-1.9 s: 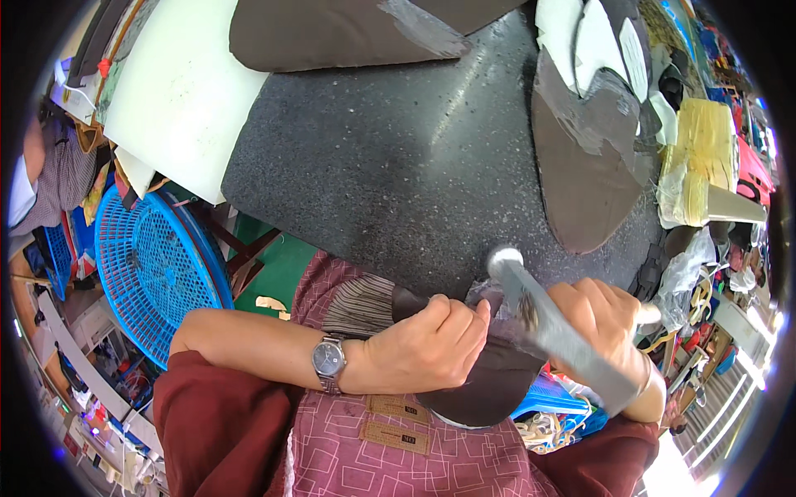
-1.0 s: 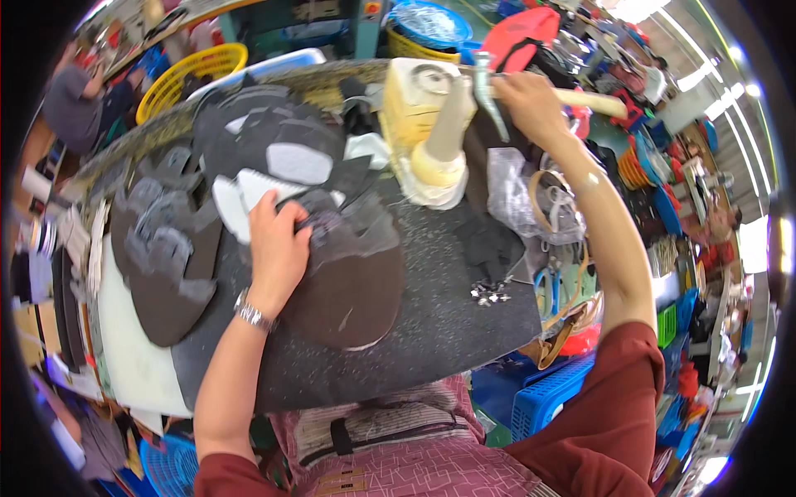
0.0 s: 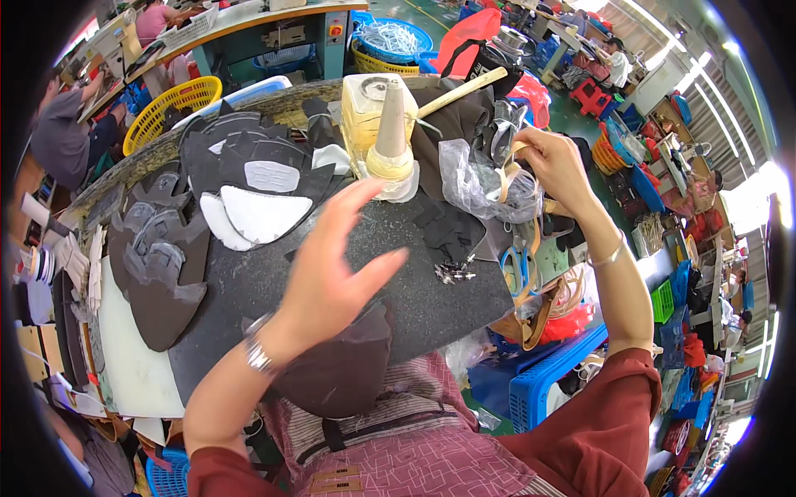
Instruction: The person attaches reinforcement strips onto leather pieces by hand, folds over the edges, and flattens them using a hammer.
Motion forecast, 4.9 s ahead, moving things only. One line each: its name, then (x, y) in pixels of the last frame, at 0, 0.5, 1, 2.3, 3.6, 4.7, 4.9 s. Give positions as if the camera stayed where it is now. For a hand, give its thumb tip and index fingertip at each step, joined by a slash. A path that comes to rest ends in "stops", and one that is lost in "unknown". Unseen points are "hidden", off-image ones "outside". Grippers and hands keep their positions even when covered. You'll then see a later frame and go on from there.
dark brown leather shoe upper: (336, 360) (336, 360) (336, 360) (323, 353) (324, 370) (326, 386) (325, 387)
white reinforcement strip with tan backing: (516, 174) (508, 279) (406, 337) (393, 301) (364, 337) (384, 363) (384, 365)
left hand: (389, 264)/(372, 181) (467, 341)/(465, 342) (421, 386)/(405, 351) (293, 329)/(283, 299) (298, 348)/(300, 327) (319, 352)/(315, 338) (321, 351)/(318, 331)
right hand: (526, 144)/(518, 140) (569, 272)/(555, 243) (424, 327)/(410, 321) (365, 290)/(357, 288) (353, 336)/(352, 328) (388, 366)/(382, 352) (391, 370)/(386, 357)

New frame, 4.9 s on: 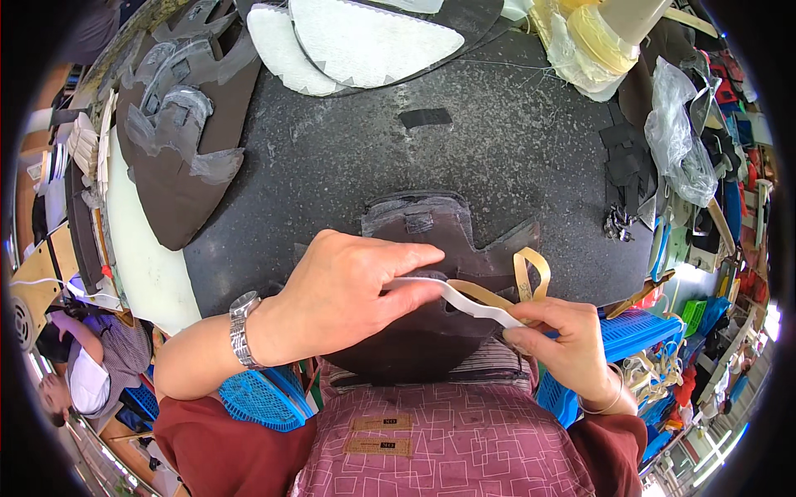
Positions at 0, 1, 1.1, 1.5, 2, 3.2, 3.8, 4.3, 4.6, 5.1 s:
dark brown leather shoe upper: (410, 329) (232, 259) stops
dark brown leather shoe upper: (454, 242) (454, 242) (454, 242) (422, 330) (412, 323) (441, 338) (421, 336) (425, 335) (436, 319) (449, 318)
white reinforcement strip with tan backing: (491, 308) (699, 311) (622, 325) (430, 284) (457, 285) (502, 308) hidden hidden hidden hidden
left hand: (430, 295)/(433, 260) (333, 224)/(325, 151) (376, 231)/(379, 182) (404, 288)/(413, 252) (399, 275)/(404, 253) (455, 275)/(447, 269) (473, 343)/(474, 317) (434, 286)/(407, 218) (406, 281)/(416, 252) (413, 297)/(421, 272)
right hand: (509, 335)/(507, 311) (729, 347)/(738, 325) (674, 368)/(676, 344) (445, 286)/(434, 278) (473, 310)/(468, 290) (522, 339)/(524, 332) (554, 297)/(545, 277) (473, 315)/(452, 315) (475, 286)/(456, 252) (477, 292)/(469, 273)

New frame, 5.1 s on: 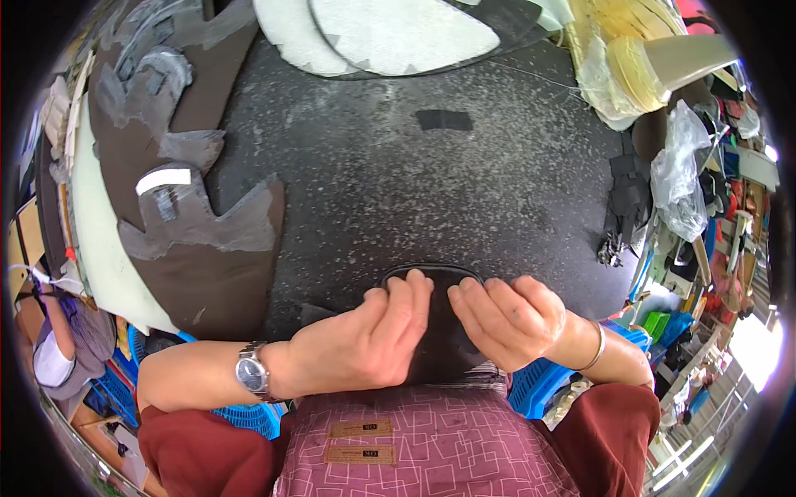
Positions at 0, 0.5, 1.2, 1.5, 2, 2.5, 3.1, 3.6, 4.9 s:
dark brown leather shoe upper: (203, 255) (203, 255) (203, 255) (203, 255) (297, 331) (360, 349) (375, 334) (387, 334) (389, 329)
dark brown leather shoe upper: (438, 333) (438, 333) (437, 330) (417, 327) (377, 107) stops
left hand: (402, 309)/(413, 284) (389, 317)/(404, 292) (383, 374)/(433, 313) (263, 277)/(250, 232) (247, 338)/(236, 342) (383, 317)/(340, 226) (334, 306)/(350, 285) (347, 330)/(345, 316) (346, 335)/(369, 316)
right hand: (470, 309)/(464, 289) (485, 302)/(476, 288) (513, 318)/(489, 301) (464, 291)/(470, 274) (330, 162)/(339, 120) (408, 354)/(401, 350) (412, 315)/(394, 295) (426, 336)/(414, 316) (439, 347)/(417, 321)

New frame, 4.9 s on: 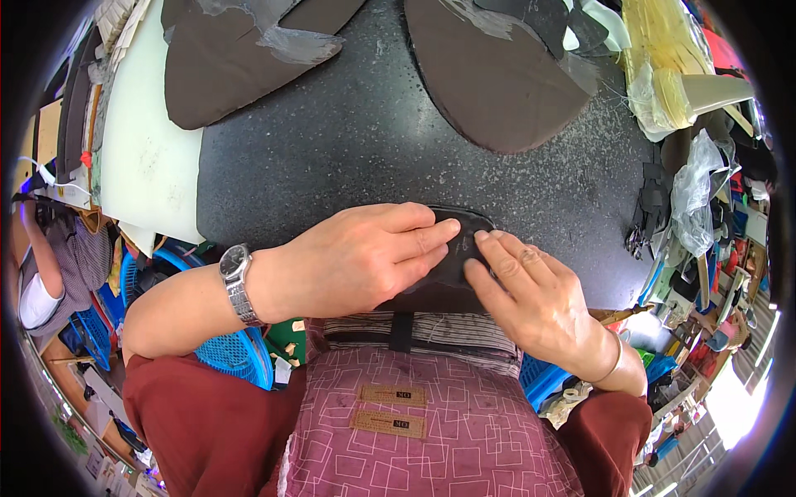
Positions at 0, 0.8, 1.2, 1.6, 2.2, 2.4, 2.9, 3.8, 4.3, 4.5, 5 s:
metal hammer with wooden handle: (732, 103) (732, 103) (732, 103) (732, 103) (732, 103) (732, 103) (733, 125) (594, 305) (583, 299) (595, 291) (582, 290)
dark brown leather shoe upper: (442, 273) (441, 278) (464, 269) (499, 121) (102, 125) (85, 111) (99, 117) stops
dark brown leather shoe upper: (504, 68) (504, 68) (504, 68) (493, 143) (107, 136) (86, 123) (99, 132) (99, 132) hidden hidden hidden
dark brown leather shoe upper: (243, 56) (243, 56) (243, 56) (243, 56) (243, 56) (243, 56) (247, 50) (464, 321) (473, 325) stops
left hand: (401, 270)/(435, 249) (399, 319)/(451, 269) (438, 272)/(476, 214) (520, 67)/(522, 33) (100, 98)/(94, 84) (124, 63)/(117, 52) (262, 3)/outside (497, 240)/(517, 225) (467, 249)/(493, 241) (464, 255)/(494, 241) (468, 258)/(496, 242)
right hand: (492, 293)/(482, 259) (497, 296)/(482, 272) (547, 103)/(565, 61) (554, 32)/(572, 24) (695, 176)/(700, 163) (719, 134)/(721, 121) (703, 99)/(703, 95) (546, 302)/(552, 279) (549, 312)/(557, 282) (559, 309)/(567, 275) (551, 308)/(560, 278)

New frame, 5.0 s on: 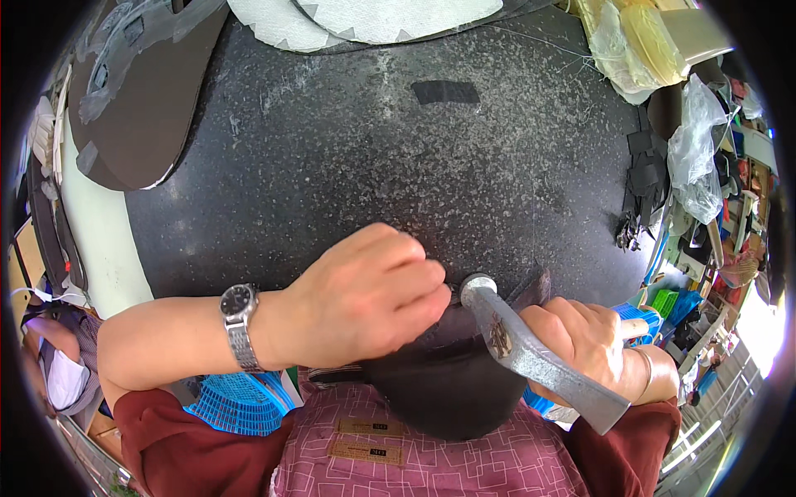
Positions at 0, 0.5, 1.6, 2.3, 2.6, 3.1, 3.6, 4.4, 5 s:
metal hammer with wooden handle: (541, 350) (540, 349) (580, 331) (554, 343) (546, 344) (540, 347) (518, 359) (499, 365) (490, 367)
dark brown leather shoe upper: (445, 370) (452, 371) (469, 375) (470, 383) stops
left hand: (410, 317)/(438, 294) (419, 325)/(438, 305) (451, 305)/(476, 290) (438, 323)/(455, 299) (436, 329)/(444, 307) (429, 338)/(435, 312) (412, 341)/(423, 320) (418, 350)/(415, 328) (419, 347)/(419, 330)
right hand: (520, 347)/(526, 318) (523, 342)/(526, 311) (556, 333)/(561, 303) (548, 336)/(542, 306) (547, 333)/(540, 307) (546, 336)/(533, 306) (528, 342)/(518, 318) (514, 346)/(509, 324) (504, 350)/(503, 326)

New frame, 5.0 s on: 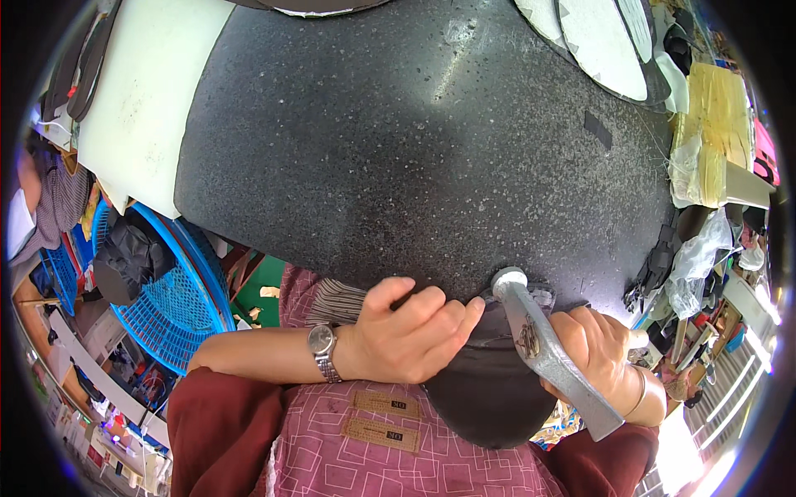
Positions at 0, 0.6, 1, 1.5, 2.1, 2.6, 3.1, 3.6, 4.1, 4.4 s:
metal hammer with wooden handle: (553, 352) (560, 353) (556, 354) (609, 35) (643, 45) stops
dark brown leather shoe upper: (488, 379) (493, 385) (491, 388) (491, 365) (517, 284) stops
tangled bunch of cream strips: (557, 425) (557, 425) (557, 425) (557, 425) (557, 425) (551, 441) (555, 437) (576, 491) (554, 440) (558, 448)
left hand: (461, 324)/(474, 307) (465, 334)/(473, 304) (465, 341)/(471, 314) (477, 324)/(493, 313) (507, 124)/(543, 92) (604, 232)/(667, 200) (602, 325)/(645, 307) (625, 413)/(635, 396) (536, 423)/(528, 420) (534, 423)/(537, 413)
right hand: (540, 347)/(553, 324) (544, 346)/(547, 325) (538, 343)/(545, 322) (556, 8)/outside (585, 414)/(595, 412) (539, 402)/(535, 403) (549, 433)/(542, 427) outside/(590, 488) (530, 442)/(542, 445) (555, 433)/(560, 430)

